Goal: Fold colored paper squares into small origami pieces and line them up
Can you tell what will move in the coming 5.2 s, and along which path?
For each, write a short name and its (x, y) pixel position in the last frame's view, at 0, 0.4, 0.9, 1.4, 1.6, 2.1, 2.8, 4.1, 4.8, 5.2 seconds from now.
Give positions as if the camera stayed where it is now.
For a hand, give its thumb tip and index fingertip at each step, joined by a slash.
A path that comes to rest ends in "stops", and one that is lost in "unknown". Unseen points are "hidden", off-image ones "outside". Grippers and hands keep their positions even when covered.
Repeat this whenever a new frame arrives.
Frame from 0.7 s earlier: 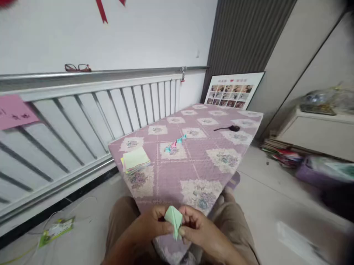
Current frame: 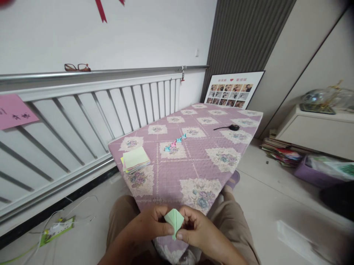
light green folded paper: (174, 221) (177, 220) (178, 212) (177, 213) (179, 214) (178, 214) (176, 209) stops
left hand: (176, 232)/(178, 228) (177, 232)/(180, 229) (174, 224)/(175, 218) (176, 225)/(171, 193) (178, 224)/(172, 194) (178, 220)/(180, 223) (173, 216)/(176, 214) (169, 205)/(173, 204) (170, 205)/(171, 210) (169, 208)/(170, 210)
right hand: (175, 235)/(180, 226) (178, 228)/(181, 232) (178, 218)/(181, 224) (177, 211)/(177, 204) (178, 207)/(182, 217) (181, 202)/(184, 212) (175, 197)/(179, 206) (180, 207)/(179, 203) (182, 207)/(182, 212) (182, 208)/(181, 213)

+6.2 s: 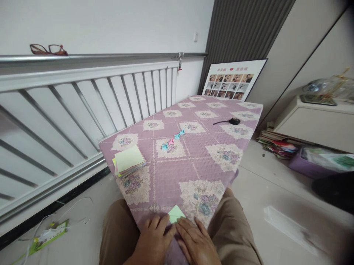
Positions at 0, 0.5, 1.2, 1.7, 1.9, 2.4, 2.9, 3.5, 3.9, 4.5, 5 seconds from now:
left hand: (171, 238)/(176, 225) (166, 232)/(173, 220) (169, 220)/(170, 211) (168, 220)/(171, 213) (169, 221)/(171, 216) (169, 218)/(170, 219) (172, 217)/(172, 220) (166, 223)/(169, 226) (167, 219)/(169, 224) (168, 217)/(168, 221) (166, 217)/(167, 219)
right hand: (181, 238)/(174, 225) (184, 227)/(181, 226) (185, 220)/(181, 211) (185, 219)/(180, 202) (185, 219)/(180, 202) (180, 218)/(179, 221) (185, 215)/(181, 218) (183, 223)/(182, 224) (180, 216)/(184, 222) (179, 214)/(184, 221) (179, 214)/(184, 218)

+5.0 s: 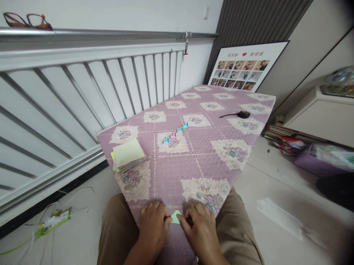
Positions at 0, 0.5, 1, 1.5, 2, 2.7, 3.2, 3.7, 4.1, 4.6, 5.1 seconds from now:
left hand: (167, 216)/(168, 218) (172, 219)/(180, 212) (168, 216)/(177, 210) (172, 230)/(178, 221) (164, 236)/(171, 222) (165, 225)/(170, 225) (170, 221)/(172, 217) (168, 223)/(173, 221) (172, 223)/(175, 214) (169, 223)/(172, 223) (172, 218)/(175, 218)
right hand: (181, 214)/(186, 219) (184, 211)/(187, 216) (181, 230)/(175, 219) (178, 232)/(176, 220) (191, 237)/(184, 224) (183, 218)/(184, 217) (184, 218)/(182, 214) (183, 220)/(181, 219) (182, 225)/(182, 228) (181, 223)/(182, 227) (182, 222)/(183, 222)

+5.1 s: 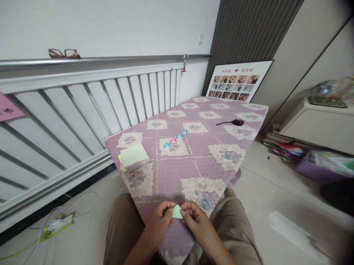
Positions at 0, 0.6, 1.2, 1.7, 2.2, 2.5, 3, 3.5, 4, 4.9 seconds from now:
left hand: (172, 208)/(176, 209) (171, 207)/(175, 208) (173, 215)/(175, 206) (173, 217)/(176, 209) (173, 220)/(175, 211) (172, 219)/(177, 214) (168, 221)/(175, 208) (168, 215)/(174, 216) (170, 220)/(173, 220) (173, 232)/(177, 223)
right hand: (181, 209)/(182, 211) (179, 218)/(176, 211) (177, 215)/(174, 213) (176, 217)/(175, 220) (176, 219)/(175, 221) (178, 220)/(174, 217) (181, 218)/(176, 216) (183, 216)/(179, 218) (180, 217)/(178, 218) (171, 203)/(171, 185)

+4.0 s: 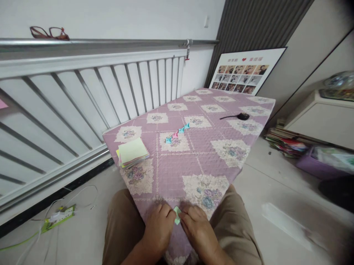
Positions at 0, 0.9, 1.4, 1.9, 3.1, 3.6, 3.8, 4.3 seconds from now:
left hand: (171, 218)/(173, 218) (174, 230)/(177, 221) unknown
right hand: (181, 216)/(179, 217) (172, 201)/(172, 183) (172, 200)/(171, 184) (175, 194)/(173, 180) (179, 220)/(176, 217) (180, 215)/(181, 219) (181, 212)/(182, 217) (181, 209)/(183, 215)

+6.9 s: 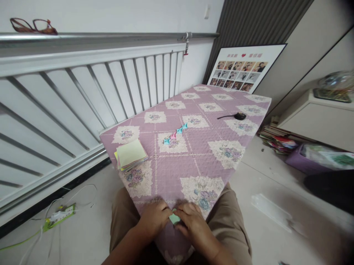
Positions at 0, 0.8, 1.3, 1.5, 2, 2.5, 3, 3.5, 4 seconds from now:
left hand: (172, 217)/(169, 216) (172, 221)/(170, 214) (172, 213)/(170, 216) (172, 213)/(171, 216) (173, 209)/(173, 211) (173, 214)/(174, 214) (172, 217)/(175, 213) (173, 224)/(177, 214) (172, 222)/(176, 214)
right hand: (178, 224)/(171, 213) (176, 222)/(172, 214) (178, 214)/(176, 218) (180, 214)/(177, 216) (182, 209)/(178, 211) (180, 211)/(181, 217) (183, 218)/(177, 215) (181, 209)/(181, 201) (183, 210)/(181, 203)

